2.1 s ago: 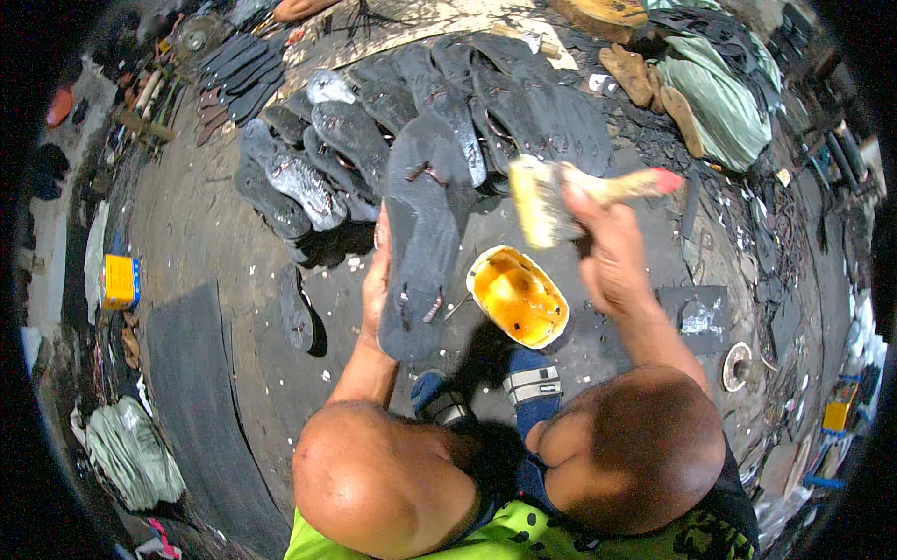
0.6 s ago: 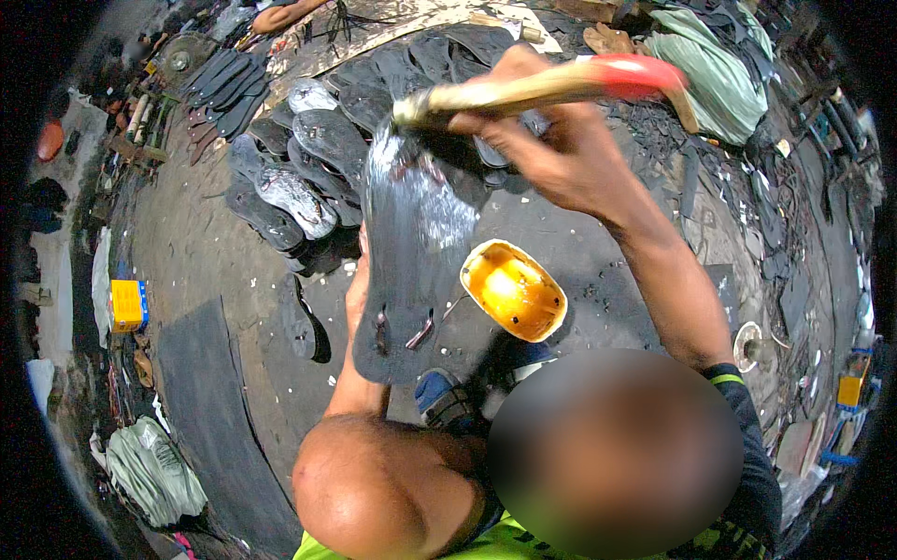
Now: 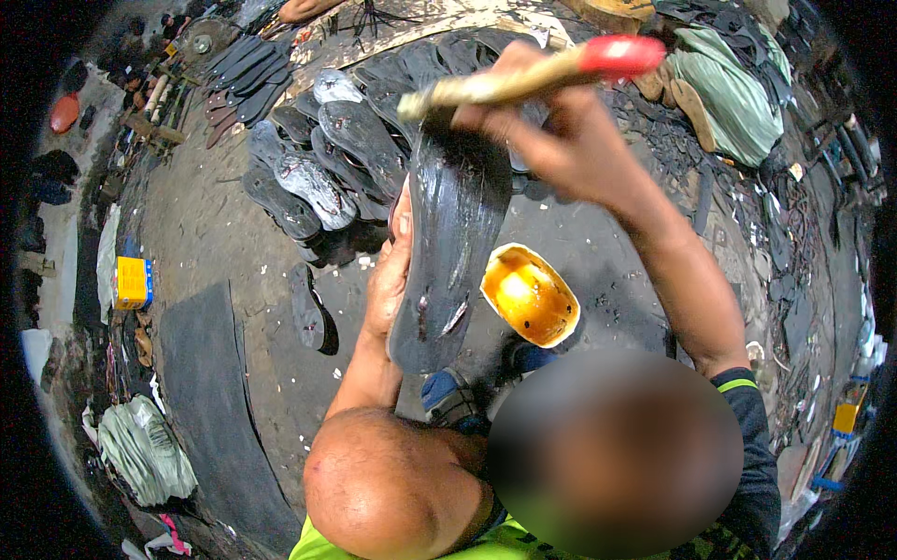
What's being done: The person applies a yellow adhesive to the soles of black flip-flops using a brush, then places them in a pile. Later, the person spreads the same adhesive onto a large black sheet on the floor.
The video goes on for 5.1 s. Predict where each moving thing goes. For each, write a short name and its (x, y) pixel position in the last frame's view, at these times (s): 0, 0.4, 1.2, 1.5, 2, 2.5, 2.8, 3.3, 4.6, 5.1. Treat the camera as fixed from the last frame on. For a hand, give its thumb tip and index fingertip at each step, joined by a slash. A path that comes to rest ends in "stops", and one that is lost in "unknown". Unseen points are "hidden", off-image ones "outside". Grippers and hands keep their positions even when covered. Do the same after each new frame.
black flip-flop: (451, 238) (418, 207) (449, 227) (408, 186) (487, 158) (621, 106) (636, 124) (490, 88) (475, 124) (475, 124)
black flip-flop with tan top: (307, 307) (307, 307) (307, 307) (307, 307) (307, 307) (307, 307) (307, 307) hidden (319, 361) (427, 377)
red-tipped wooden brush: (519, 81) (467, 288) (520, 59) (495, 308) (672, 254) (697, 272) (706, 259) (693, 252) (530, 290) (611, 314)
left hand: (400, 213)/(415, 174) (376, 197)/(397, 167) (407, 213)/(421, 176) (361, 183)/(395, 158) (456, 149)/(477, 148) (614, 103)/(616, 116) (626, 119)/(635, 126) (473, 92)/(483, 92) (319, 348)/(308, 342) (412, 399)/(400, 390)
right hand: (485, 127)/(471, 108) (457, 302)/(438, 274) (486, 88)/(486, 76) (460, 308)/(447, 299) (652, 247)/(645, 241) (689, 265)/(681, 260) (702, 250)/(688, 253) (689, 244)/(681, 239) (532, 297)/(543, 277) (607, 322)/(614, 312)

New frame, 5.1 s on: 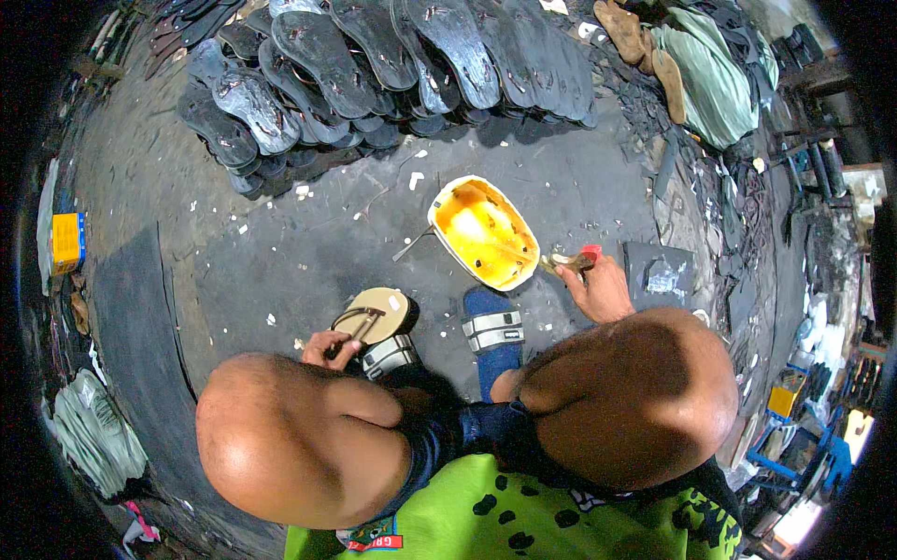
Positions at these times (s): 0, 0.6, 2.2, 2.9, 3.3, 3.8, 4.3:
black flip-flop with tan top: (367, 321) (372, 310) (386, 152) (299, 125) (310, 95) (369, 68) (359, 92)
red-tipped wooden brush: (569, 260) (613, 229) (577, 126) (460, 269) (494, 248) (499, 243) (434, 294)
left hand: (352, 345)/(338, 335) (371, 344)/(371, 312) (329, 157)/(379, 123) (256, 130)/(305, 91) (278, 70)/(344, 41) (312, 51)/(374, 37) (310, 64)/(364, 46)
right hand: (564, 268)/(572, 258) (584, 234)/(576, 225) (484, 130)/(487, 121) (425, 278)/(404, 263) (440, 217)/(423, 199) (418, 248)/(399, 212) (416, 281)/(392, 258)

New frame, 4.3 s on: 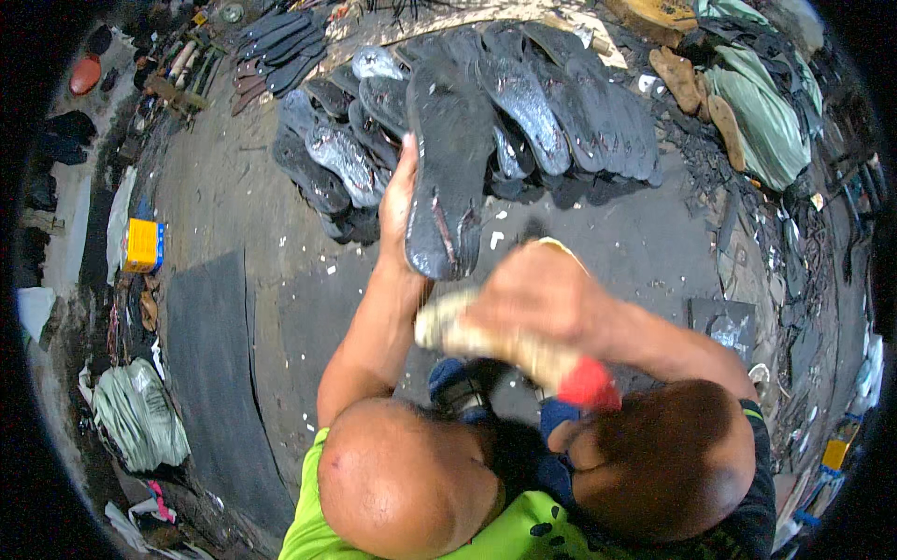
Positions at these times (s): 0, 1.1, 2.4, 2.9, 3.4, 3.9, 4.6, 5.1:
black flip-flop with tan top: (447, 168) (325, 208) (358, 157) stops
red-tipped wooden brush: (507, 344) (624, 240) (771, 330) (691, 336) (691, 336) (691, 336) (691, 336) hidden
plastic tub of yellow adhesive: (555, 252) (555, 252) (565, 294) (486, 306) (475, 307) (475, 307) (478, 307) (435, 300)
small black square mat: (720, 328) (720, 328) (720, 328) (724, 328) (691, 321) (671, 330) (684, 318) hidden
glue-crusted dark scraper: (726, 332) (726, 332) (726, 332) (726, 332) (726, 332) (653, 348) (617, 287) (447, 265)
left hand: (401, 137)/(448, 123) (299, 206)/(321, 192) (491, 270)/(496, 261) (407, 297)/(413, 295) (514, 230)/(518, 197) (612, 359)/(640, 299) (517, 275)/(510, 250) (381, 296)/(390, 286)
right hand: (493, 333)/(475, 313) (606, 245)/(605, 234) (751, 330)/(759, 322) (700, 336)/(718, 311) (668, 324)/(673, 304) (657, 357)/(656, 342) (636, 283)/(622, 275) (492, 263)/(474, 271)

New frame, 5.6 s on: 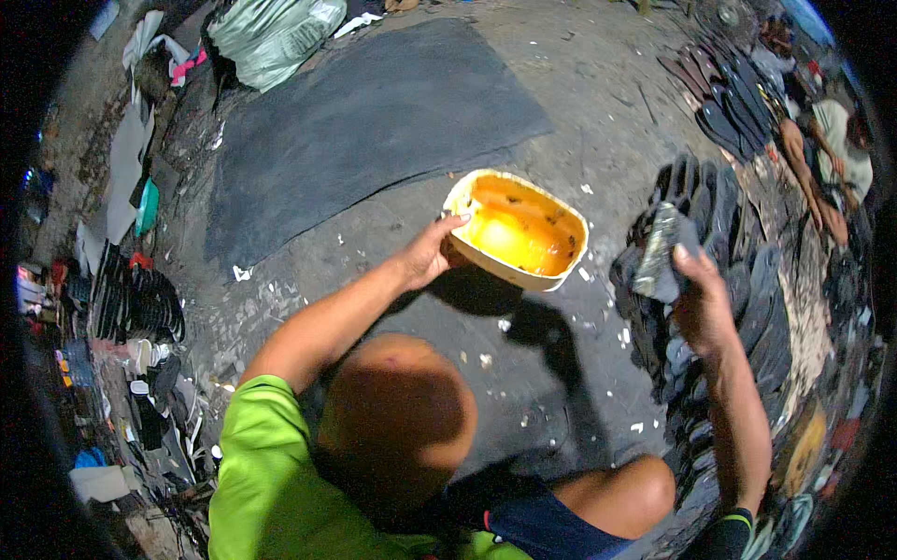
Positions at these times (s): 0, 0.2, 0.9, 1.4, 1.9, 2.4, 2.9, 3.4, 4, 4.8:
plastic tub of yellow adhesive: (514, 230) (507, 232) (268, 287) (212, 241) (272, 173) (278, 162) stops
glue-crusted dark scraper: (663, 253) (654, 132) (500, 85) (402, 112) (409, 104) (529, 153) (525, 141) (504, 168) (413, 105) (304, 121)
left hand: (466, 218)/(481, 221) (473, 218)/(475, 217) (253, 300)/(263, 298) (182, 262)/(197, 278) (248, 195)/(261, 206) (242, 229)/(225, 237) (226, 242)/(222, 257) (221, 244)/(219, 248) (219, 244)/(218, 249) (235, 196)/(225, 201)
right hand: (682, 246)/(659, 234) (688, 134)/(678, 139) (527, 78)/(531, 90) (412, 104)/(426, 105) (422, 87)/(442, 96) (547, 147)/(545, 162) (543, 137)/(532, 150) (514, 161)/(507, 177) (423, 99)/(436, 108) (297, 111)/(310, 110)

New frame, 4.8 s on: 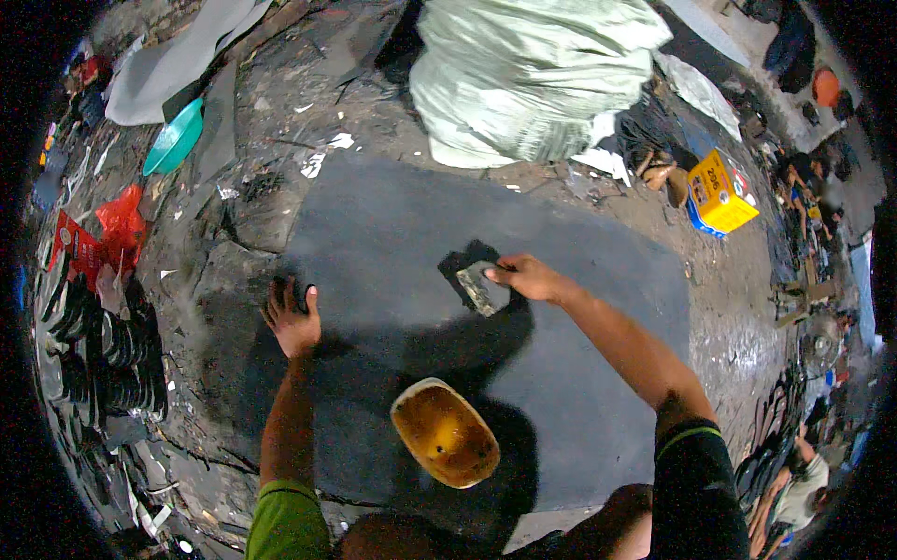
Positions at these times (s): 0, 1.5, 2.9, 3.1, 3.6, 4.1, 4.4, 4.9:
glue-crusted dark scraper: (482, 287) (463, 273) (480, 282) (444, 267) (387, 256) (387, 256) (369, 248) (447, 232)
flexible black rubber sheet: hidden (502, 82) (668, 361) (637, 347) (587, 379) (589, 369) (585, 356) (606, 381)
left hand: (308, 293)/(287, 281) (326, 295)/(299, 279) (457, 297)/(462, 254) (448, 288)/(442, 245) (505, 301)/(493, 287) (534, 339)/(519, 320) (356, 262)/(336, 248) (450, 261)/(431, 251)
right hand: (489, 275)/(497, 269) (654, 5)/(659, 16) (744, 436)/(732, 436) (699, 461)/(678, 449) (598, 489)/(584, 492) (591, 482)/(591, 476) (589, 493)/(573, 503) (699, 378)/(694, 358)

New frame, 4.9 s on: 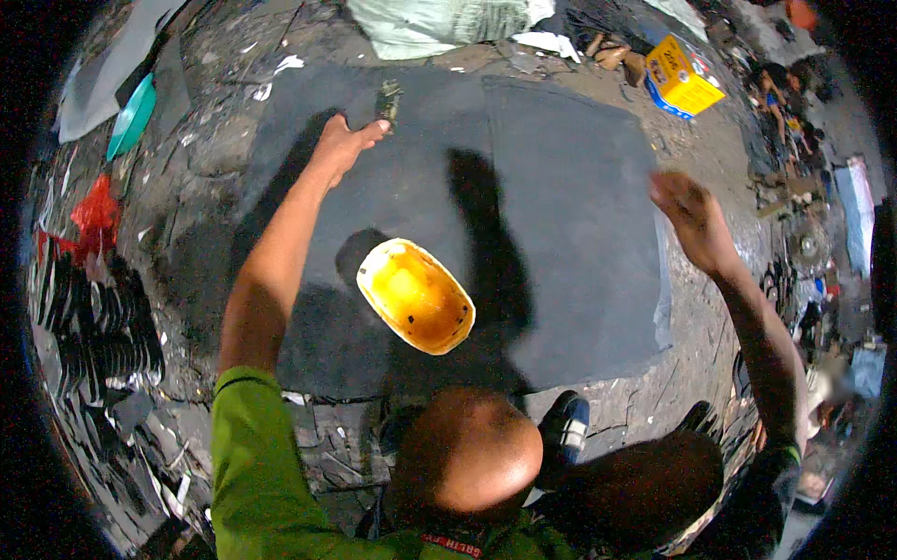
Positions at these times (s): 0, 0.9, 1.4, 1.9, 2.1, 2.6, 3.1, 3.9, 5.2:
plastic tub of yellow adhesive: (416, 295) (416, 295) (416, 295) (416, 295) (412, 294) (578, 199) (695, 176) (686, 165) (701, 158)
glue-crusted dark scraper: (381, 105) (619, 219) (704, 223) (640, 238) (635, 224) (663, 214) (690, 155) (658, 172) (667, 171)
left hand: (386, 127)/(371, 127) (615, 246)/(606, 238) (535, 414)/(529, 410) (402, 371)/(405, 368) (370, 306)/(373, 292) (545, 213)/(511, 175) (692, 182)/(674, 135) (698, 162)/(681, 123) (714, 166)/(700, 109)
right hand: (661, 200)/(652, 183) (637, 218)/(620, 215) (709, 226)/(698, 226) (655, 237)/(646, 238) (650, 229)/(641, 226) (674, 231)/(675, 216) (690, 182)/(703, 168) (667, 193)/(667, 174) (675, 185)/(672, 163)

